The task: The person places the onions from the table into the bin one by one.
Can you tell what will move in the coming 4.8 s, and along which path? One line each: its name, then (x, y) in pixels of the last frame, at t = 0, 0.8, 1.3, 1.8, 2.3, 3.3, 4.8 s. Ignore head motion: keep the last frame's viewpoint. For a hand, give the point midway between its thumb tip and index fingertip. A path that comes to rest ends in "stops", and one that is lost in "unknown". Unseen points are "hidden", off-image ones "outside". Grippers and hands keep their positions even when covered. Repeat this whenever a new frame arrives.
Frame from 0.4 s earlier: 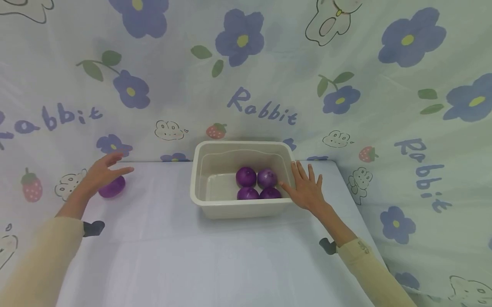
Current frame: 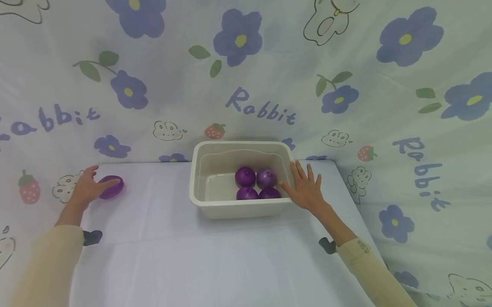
purple onion: (110, 187) (112, 185) (123, 173) (161, 149) (203, 145) (231, 162) (227, 179)
left hand: (94, 173) (96, 180) (109, 169) (150, 145) (194, 141) (226, 163) (220, 181)

